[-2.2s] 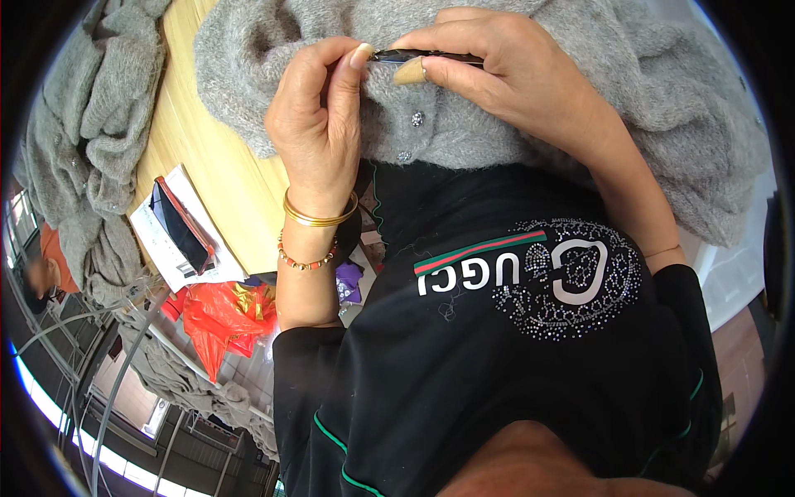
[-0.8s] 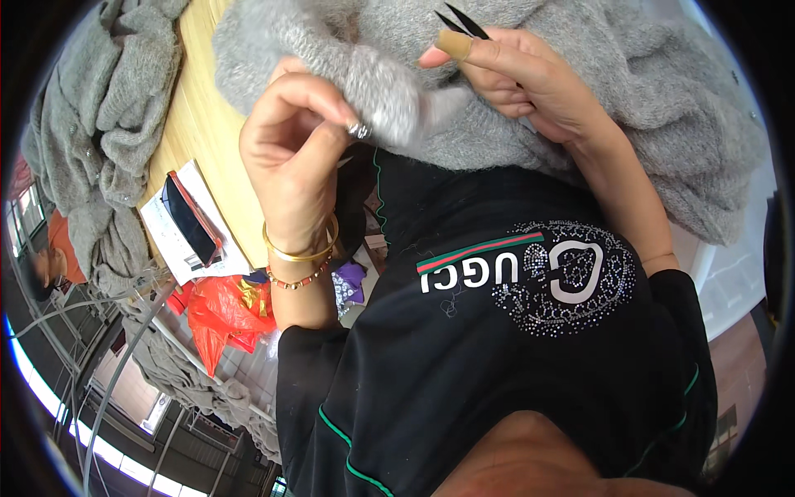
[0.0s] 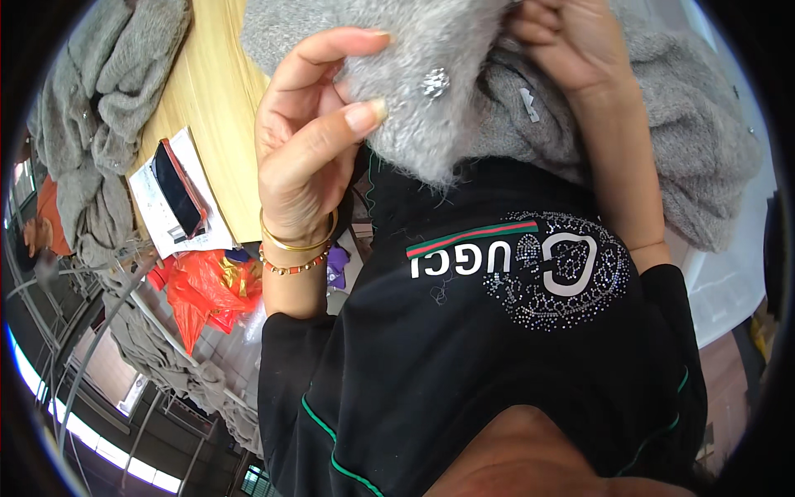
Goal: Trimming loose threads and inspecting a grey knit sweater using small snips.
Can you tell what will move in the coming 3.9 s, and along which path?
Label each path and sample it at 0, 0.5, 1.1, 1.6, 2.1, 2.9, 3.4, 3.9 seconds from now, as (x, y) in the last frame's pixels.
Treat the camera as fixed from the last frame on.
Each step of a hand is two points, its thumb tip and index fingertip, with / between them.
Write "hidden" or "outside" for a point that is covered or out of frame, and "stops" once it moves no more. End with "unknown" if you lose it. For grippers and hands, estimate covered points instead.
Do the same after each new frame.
grey knit sweater with sparkly buttons: (397, 68) (412, 36) (439, 30) (439, 30) outside hidden hidden hidden
left hand: (355, 118)/(357, 34) (361, 71)/(378, 46) (515, 61)/(505, 25) (496, 31)/(492, 24) (363, 40)/outside unknown

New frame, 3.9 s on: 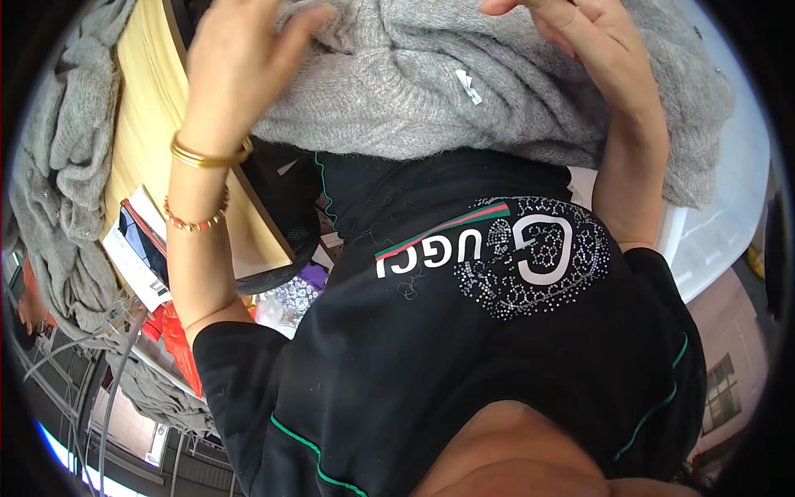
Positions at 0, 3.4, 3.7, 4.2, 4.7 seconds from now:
grey knit sweater with sparkly buttons: (435, 75) (373, 58) (378, 76) (370, 20) (389, 20)
left hand: (309, 22)/outside (415, 91)/(435, 55) (286, 72)/(332, 16) (419, 110)/(454, 67) outside

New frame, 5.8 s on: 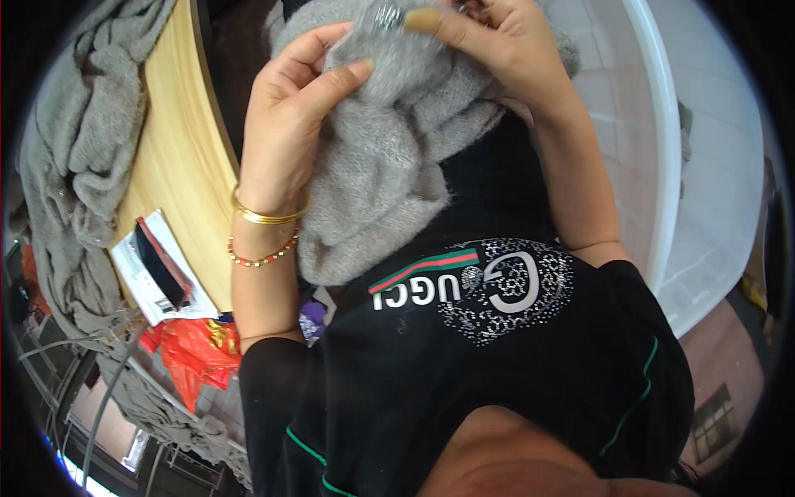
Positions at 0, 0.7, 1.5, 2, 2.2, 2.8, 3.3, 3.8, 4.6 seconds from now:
small black thread snips: (472, 9) outside hidden hidden hidden hidden hidden (466, 97) (403, 123)
grey knit sweater with sparkly buttons: (391, 130) (408, 109) (385, 156) (375, 142) (382, 153) (377, 145) (390, 141) (385, 158) (374, 183)
left hand: (351, 61)/(359, 25) (348, 64)/(360, 21) (396, 162)/(401, 105) (436, 156)/(400, 136) (387, 145)/(378, 132) (349, 175)/(345, 132) (381, 106)/(367, 81) (355, 108)/(351, 101) (345, 110)/(347, 96)
right hand: (423, 25)/(422, 27) outside outside outside outside outside outside/(520, 6) (447, 108)/(428, 57) (414, 136)/(386, 113)

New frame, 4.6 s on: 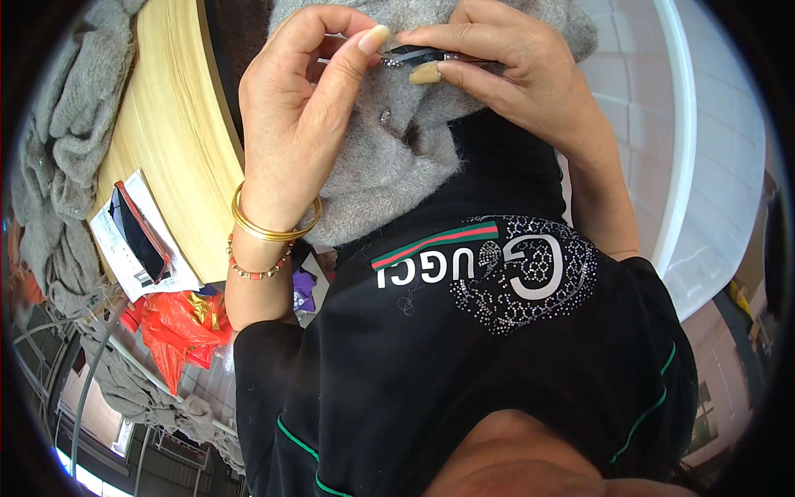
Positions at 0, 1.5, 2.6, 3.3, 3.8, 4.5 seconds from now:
small black thread snips: (435, 56) (458, 71) (465, 93) (571, 11) (551, 18) (578, 56)
grey knit sweater with sparkly buttons: (391, 124) (370, 142) (393, 73) (423, 57) (443, 59) (505, 44)
left hand: (364, 41)/(365, 31) (338, 137)/(335, 110) (335, 146)/(325, 117) (417, 132)/(411, 117) outside outside
right hand: (443, 74)/(418, 40) (429, 101)/(403, 51) (461, 113)/(431, 86) (541, 6)/outside (526, 26)/outside (534, 72)/(552, 43)

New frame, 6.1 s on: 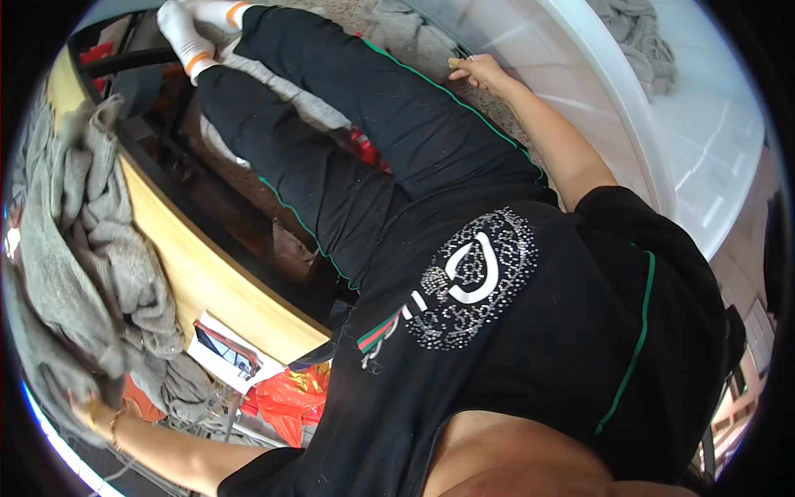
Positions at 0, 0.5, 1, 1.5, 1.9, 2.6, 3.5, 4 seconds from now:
small black thread snips: (470, 60) (436, 77) (403, 54) hidden hidden hidden hidden hidden
grey knit sweater: (410, 31) (410, 31) (410, 31) (410, 31) (373, 13) outside hidden hidden
left hand: (64, 401)/(59, 399) (167, 233)/(134, 222) (167, 236)/(134, 224) (166, 235)/(134, 223) (165, 237)/(133, 223) (166, 222)/(131, 217) (206, 111)/(147, 103) unknown
right hand: (423, 60)/(429, 66) (428, 82)/(437, 83) (393, 61)/(402, 65) (373, 54)/(381, 62) (382, 42)/(382, 49) unknown

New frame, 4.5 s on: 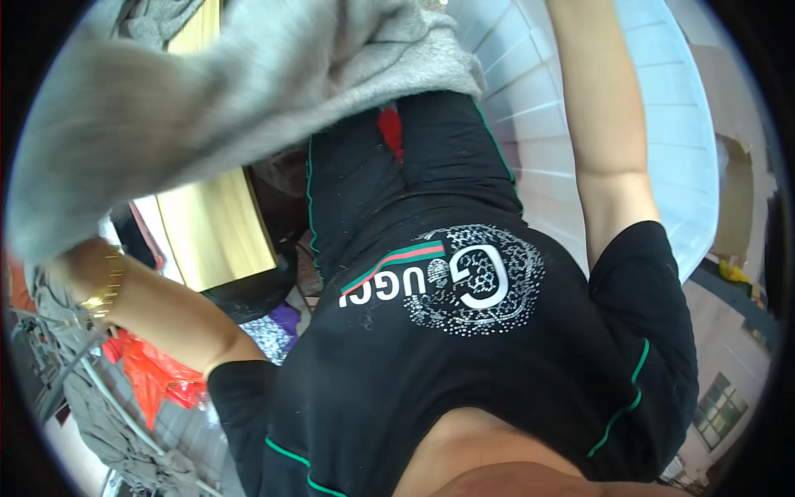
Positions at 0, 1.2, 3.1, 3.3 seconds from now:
grey knit sweater: (286, 81) (430, 98) (415, 107) (395, 112)
left hand: (161, 156)/(173, 125) outside outside outside
right hand: outside (355, 248)/(360, 238) unknown

